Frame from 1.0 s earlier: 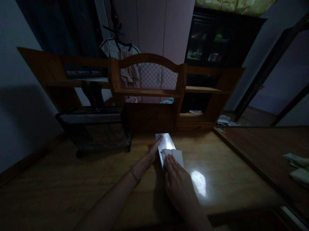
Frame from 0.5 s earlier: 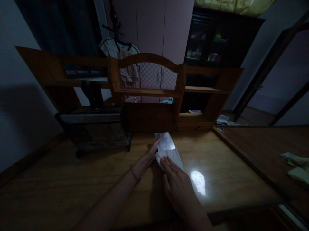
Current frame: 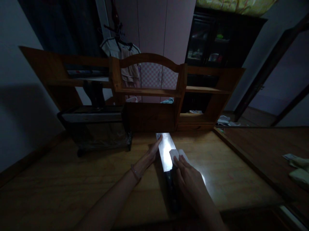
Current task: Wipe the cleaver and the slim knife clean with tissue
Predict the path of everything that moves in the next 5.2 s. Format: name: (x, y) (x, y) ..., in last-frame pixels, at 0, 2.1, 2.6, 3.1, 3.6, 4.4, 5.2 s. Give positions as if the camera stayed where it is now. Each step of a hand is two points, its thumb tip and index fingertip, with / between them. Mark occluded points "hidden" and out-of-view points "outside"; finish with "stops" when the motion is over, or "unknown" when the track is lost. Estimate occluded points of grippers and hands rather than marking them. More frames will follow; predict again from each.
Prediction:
white tissue: (178, 157) (170, 153) (169, 157) (173, 155) (175, 157) (182, 157) (208, 166)
steel cleaver with black handle: hidden hidden (166, 144) (165, 159) (167, 160) (169, 162) (170, 161)
right hand: (180, 169)/(175, 157) (179, 167)/(172, 152) (169, 176)/(163, 159) (170, 169)/(167, 155) (177, 167)/(173, 155) (186, 165)/(183, 153) (211, 169)/(208, 161)

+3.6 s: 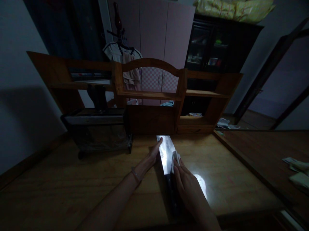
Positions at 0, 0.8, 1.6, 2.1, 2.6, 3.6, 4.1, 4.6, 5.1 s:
white tissue: (175, 160) (182, 160) (208, 170) (176, 156) (172, 157) (168, 163) (169, 159) stops
steel cleaver with black handle: (167, 163) (169, 165) (169, 164) (167, 165) (165, 164) (168, 148) stops
left hand: (163, 139)/(170, 145) (168, 146)/(168, 145) (170, 150)/(170, 147) (171, 149)/(170, 146) (170, 145)/(170, 144) (169, 143)/(170, 143) stops
right hand: (176, 169)/(173, 158) (186, 168)/(183, 156) (211, 173)/(207, 164) (181, 157)/(175, 151) (172, 168)/(168, 155) (169, 172)/(172, 154) (165, 171)/(166, 155) (166, 173)/(165, 156) (168, 172)/(167, 156)

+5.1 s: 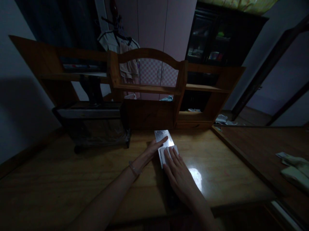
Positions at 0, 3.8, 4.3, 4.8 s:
white tissue: (168, 155) (191, 175) (186, 171) (188, 166)
steel cleaver with black handle: (166, 142) (168, 158) stops
right hand: (166, 167)/(165, 151) (189, 172)/(188, 173) (186, 170)/(185, 169) (192, 165)/(189, 163)

